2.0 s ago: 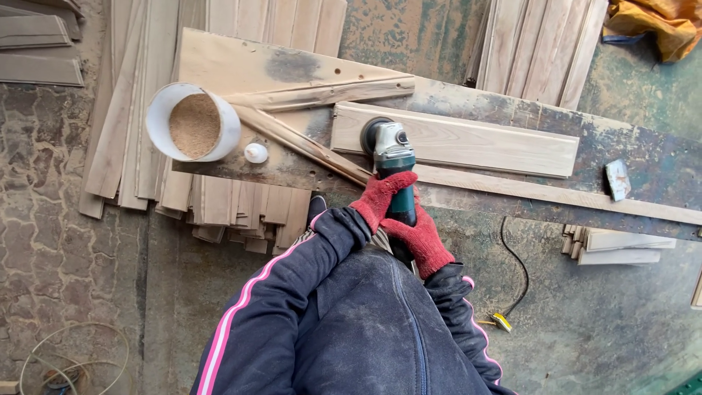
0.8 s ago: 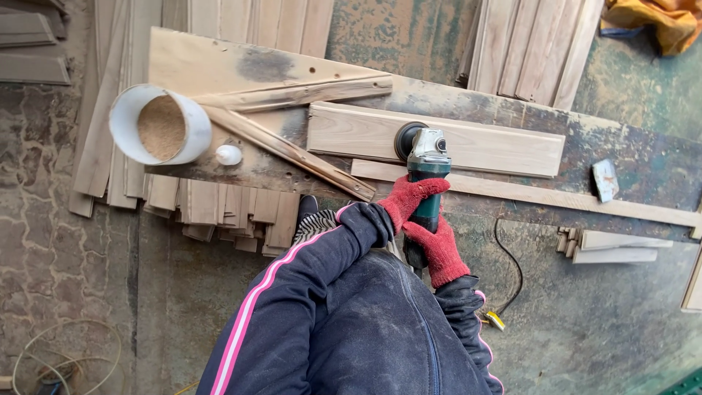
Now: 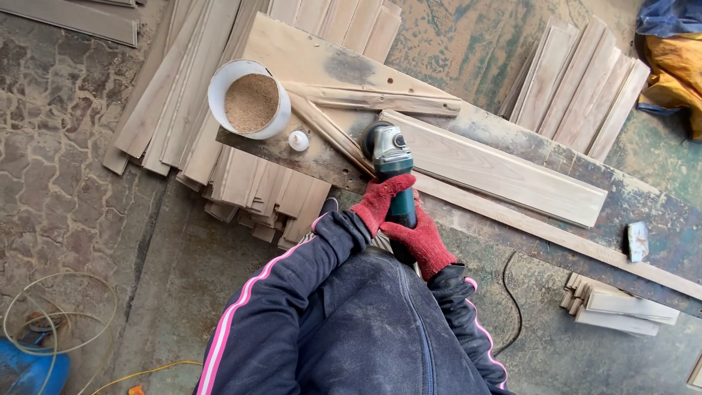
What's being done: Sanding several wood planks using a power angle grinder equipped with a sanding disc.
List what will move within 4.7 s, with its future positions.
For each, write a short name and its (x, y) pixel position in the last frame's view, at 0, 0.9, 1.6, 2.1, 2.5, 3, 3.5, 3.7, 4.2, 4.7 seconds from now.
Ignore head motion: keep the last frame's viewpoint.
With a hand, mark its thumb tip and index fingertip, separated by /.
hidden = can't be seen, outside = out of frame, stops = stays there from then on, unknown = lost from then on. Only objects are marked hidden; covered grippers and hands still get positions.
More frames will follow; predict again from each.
teal and silver angle grinder: (393, 168) (484, 189) (400, 140) (452, 166) (411, 157) (489, 181) (454, 164) (425, 156) (419, 155) (503, 188)
left hand: (416, 180)/(407, 179) (497, 205)/(486, 201) (424, 150)/(414, 152) (466, 179)/(456, 177) (437, 165)/(420, 168) (503, 197)/(489, 193) (474, 179)/(460, 178) (448, 166)/(434, 167) (442, 167)/(428, 170) (518, 205)/(503, 200)
right hand: (373, 224)/(391, 215) (441, 231)/(454, 235) (377, 199)/(395, 196) (419, 219)/(433, 218) (397, 209)/(409, 205) (457, 221)/(464, 224) (429, 213)/(438, 213) (409, 208)/(422, 205) (405, 205)/(416, 202) (472, 229)/(476, 230)

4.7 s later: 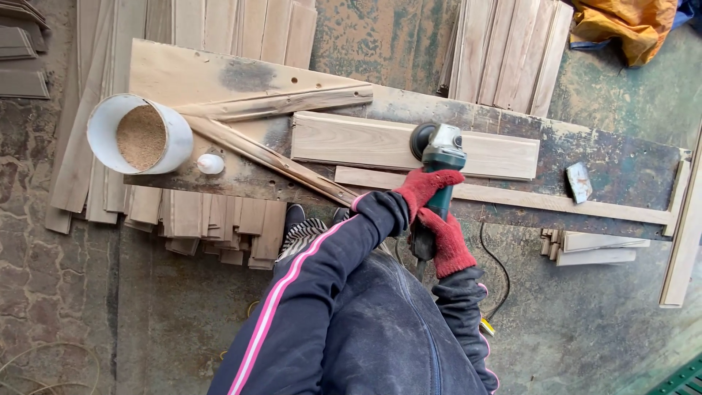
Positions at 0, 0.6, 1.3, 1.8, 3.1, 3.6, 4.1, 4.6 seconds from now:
teal and silver angle grinder: (441, 165) (394, 164) (362, 165) (374, 166) (406, 172) (351, 166) (394, 170) (395, 164)
left hand: (458, 179)/(447, 175) (413, 176)/(404, 177) (388, 170)/(376, 183) (394, 175)/(386, 175) (425, 185)/(413, 182) (371, 175)/(365, 177) (415, 180)/(405, 180) (416, 173)/(403, 172)
right hand: (416, 212)/(423, 212) (374, 218)/(386, 214) (350, 222)/(364, 217) (352, 221)/(367, 218) (376, 224)/(390, 224) (343, 226)/(356, 217) (380, 222)/(391, 219) (379, 223)/(392, 220)

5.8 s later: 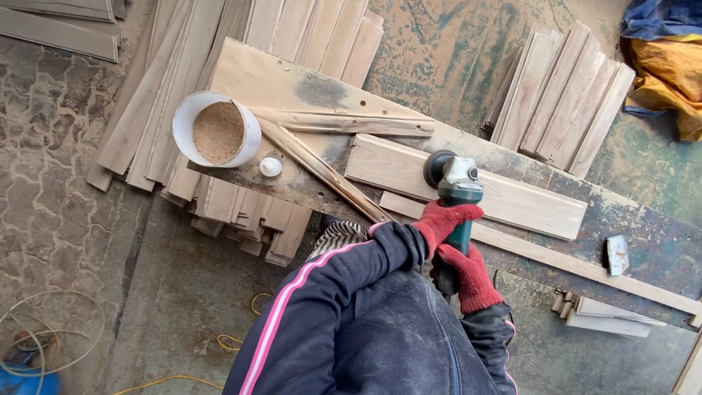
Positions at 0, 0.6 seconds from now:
teal and silver angle grinder: (458, 199) (387, 183)
left hand: (476, 210)/(463, 206) (421, 190)/(406, 187)
right hand: (429, 249)/(439, 247) (378, 241)/(392, 231)

